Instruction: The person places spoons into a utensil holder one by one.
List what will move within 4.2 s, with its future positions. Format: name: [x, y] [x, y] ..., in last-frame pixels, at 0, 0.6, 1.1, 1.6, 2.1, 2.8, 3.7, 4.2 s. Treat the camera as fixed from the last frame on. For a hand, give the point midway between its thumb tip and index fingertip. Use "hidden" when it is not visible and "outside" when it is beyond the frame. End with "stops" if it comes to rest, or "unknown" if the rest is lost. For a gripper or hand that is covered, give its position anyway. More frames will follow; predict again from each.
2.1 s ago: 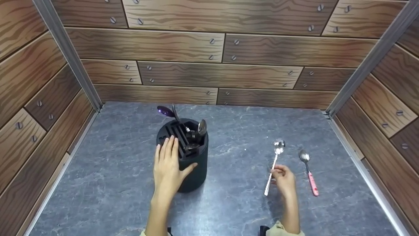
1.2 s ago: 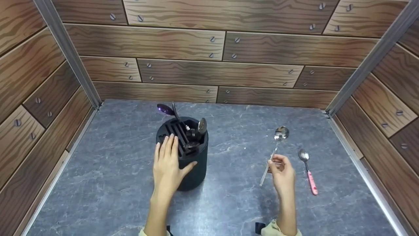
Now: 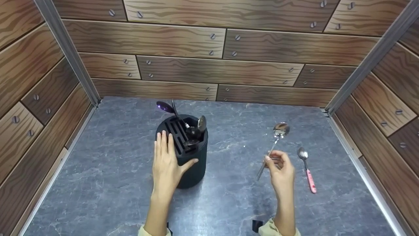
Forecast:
long silver metal spoon: [272, 150] [272, 149] [268, 145] [266, 143] [260, 139] [255, 137] [244, 133] [234, 132]
right hand: [272, 157] [271, 157] [268, 154] [266, 151] [261, 147] [255, 145] [246, 142] [236, 141]

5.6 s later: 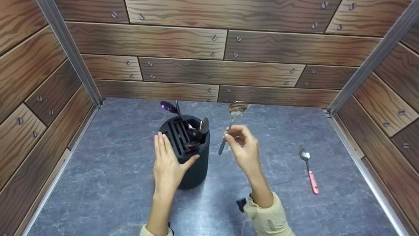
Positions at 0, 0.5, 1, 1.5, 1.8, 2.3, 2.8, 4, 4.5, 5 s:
long silver metal spoon: [230, 127] [223, 126] [212, 130] hidden hidden hidden hidden hidden hidden hidden
right hand: [232, 136] [226, 133] [217, 135] [220, 140] [226, 141] [241, 141] [255, 144] [295, 158] [309, 162] [313, 169]

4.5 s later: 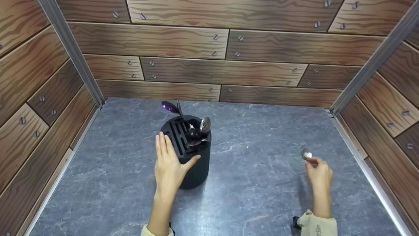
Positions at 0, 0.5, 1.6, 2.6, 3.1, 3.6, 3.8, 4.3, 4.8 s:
spoon with pink handle: [312, 171] [312, 171] [304, 171] [294, 157] [283, 152] [273, 150] [270, 150] [267, 149] [264, 149]
right hand: [311, 163] [315, 169] [304, 171] [297, 158] [287, 153] [277, 151] [274, 151] [271, 149] [269, 149]

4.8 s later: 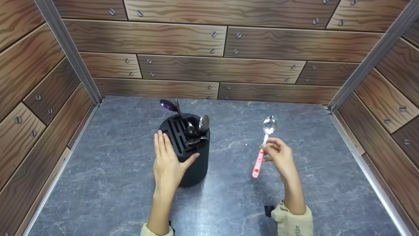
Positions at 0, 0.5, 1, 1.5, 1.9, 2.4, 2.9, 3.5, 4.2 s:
spoon with pink handle: [263, 146] [259, 144] [258, 144] [257, 142] [256, 142] [255, 136] [243, 126] [222, 129] [203, 133]
right hand: [268, 146] [264, 144] [262, 143] [261, 143] [260, 143] [259, 138] [247, 130] [227, 132] [218, 135]

